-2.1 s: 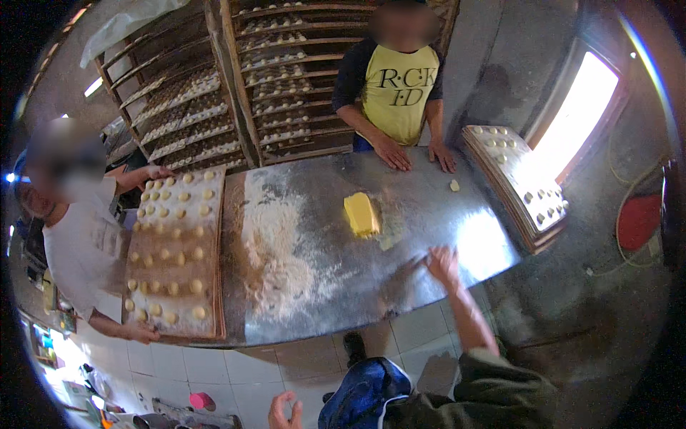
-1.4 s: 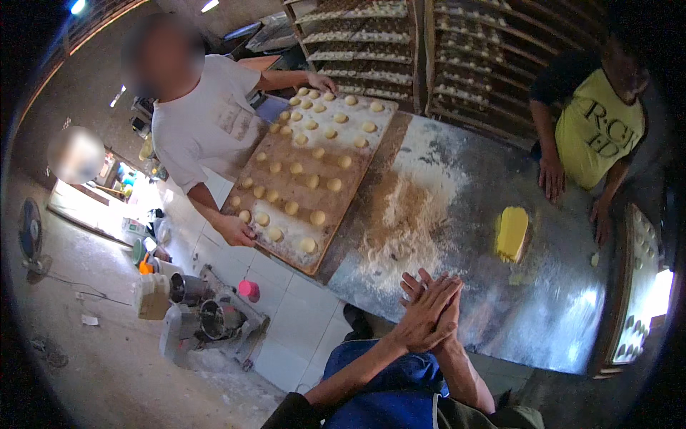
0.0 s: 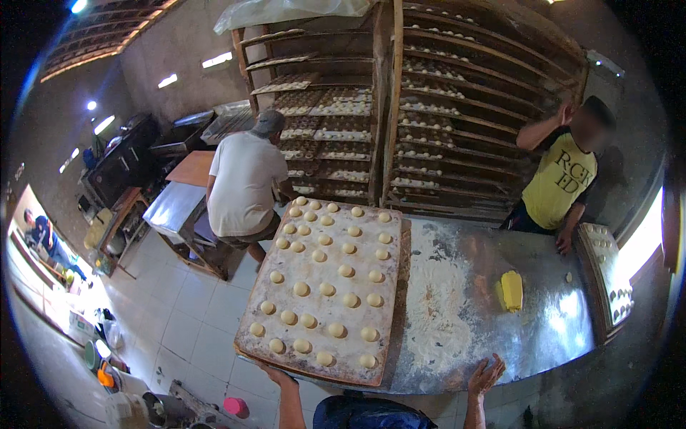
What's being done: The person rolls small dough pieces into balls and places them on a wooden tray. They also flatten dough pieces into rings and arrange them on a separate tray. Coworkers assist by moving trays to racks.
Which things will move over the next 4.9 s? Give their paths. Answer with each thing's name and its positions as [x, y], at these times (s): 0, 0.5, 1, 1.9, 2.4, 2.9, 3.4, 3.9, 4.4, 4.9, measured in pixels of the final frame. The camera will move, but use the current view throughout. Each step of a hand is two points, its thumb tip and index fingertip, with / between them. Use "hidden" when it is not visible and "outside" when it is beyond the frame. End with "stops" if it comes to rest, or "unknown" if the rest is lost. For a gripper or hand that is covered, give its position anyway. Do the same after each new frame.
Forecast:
empty floury wooden board: hidden hidden hidden hidden hidden hidden [389, 410] outside [430, 349] [325, 287]
left hand: [255, 362]/[267, 347] [254, 362]/[268, 356] [254, 362]/[266, 356] [254, 361]/[266, 357] [277, 393]/[291, 396] outside outside outside [345, 376]/[351, 372] [271, 251]/[268, 251]
right hand: [489, 360]/[495, 356] [488, 360]/[492, 358] [488, 359]/[492, 359] [488, 359]/[494, 356] [417, 396]/[419, 394] [380, 364]/[377, 363] [458, 402]/[454, 403] outside [533, 423]/[533, 410] [388, 388]/[406, 378]

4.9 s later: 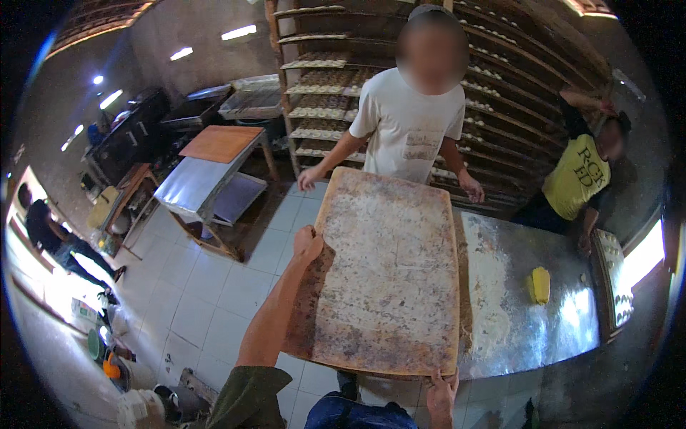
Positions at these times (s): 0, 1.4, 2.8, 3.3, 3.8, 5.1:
empty floury wooden board: [381, 273] [406, 305] hidden hidden hidden hidden
dough piece shaped into a ring: [398, 356] [398, 356] [398, 356] [398, 356] [403, 371] [503, 322]
round dough piece: [423, 354] [423, 354] [423, 354] [423, 354] [422, 368] [500, 329]
left hand: [319, 234]/[314, 234] [306, 308]/[294, 299] [321, 363]/[317, 356] [331, 409]/[328, 408] [398, 381]/[405, 362] [503, 322]/[499, 314]
right hand: [440, 372]/[452, 362] [444, 367]/[454, 365] [427, 367]/[427, 368] [431, 400]/[432, 395] [423, 374]/[424, 363] [508, 309]/[497, 317]

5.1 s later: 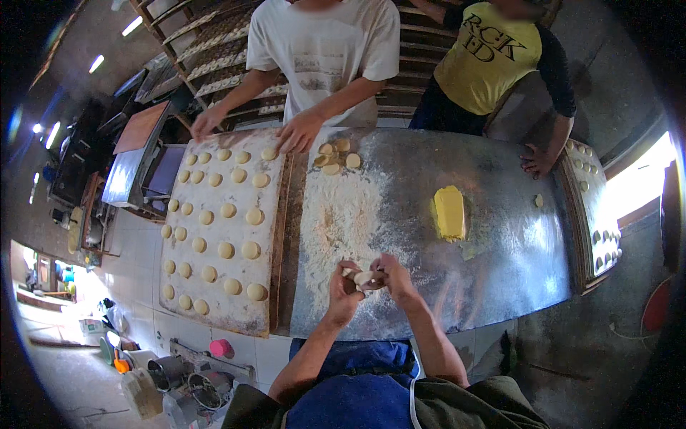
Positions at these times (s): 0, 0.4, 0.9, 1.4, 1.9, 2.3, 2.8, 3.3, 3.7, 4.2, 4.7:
dough piece shaped into a ring: [362, 278] [348, 280] [301, 291] [260, 318] [251, 329] [257, 322] [249, 321] stops
round dough piece: [374, 282] [361, 280] [344, 276] [344, 276] [344, 276] [344, 276] [344, 276] hidden hidden hidden hidden
round dough piece: [256, 291] [256, 291] [256, 291] [256, 291] [256, 291] [256, 291] [288, 297] [372, 282] [369, 277] [370, 280] [339, 284]
round dough piece: [232, 286] [232, 286] [232, 286] [232, 286] [232, 286] [232, 286] [236, 286] [340, 276] [327, 288] [327, 288] hidden
left hand: [361, 278]/[359, 266] [329, 271]/[337, 277] [292, 277]/[299, 285] [258, 307]/[261, 309] [251, 319]/[250, 320] [252, 306]/[246, 302] [243, 290]/[230, 280] [365, 288]/[360, 274] [368, 277]/[364, 267] [354, 274]/[351, 270] [322, 267]/[338, 279]
right hand: [384, 256]/[371, 265] [357, 260]/[352, 274] [301, 280]/[307, 285] [260, 317]/[268, 313] [249, 327]/[258, 328] [270, 310]/[273, 288] [298, 296]/[303, 283] [378, 285]/[388, 279] [374, 286]/[380, 267] [375, 268]/[367, 281] [347, 266]/[349, 280]

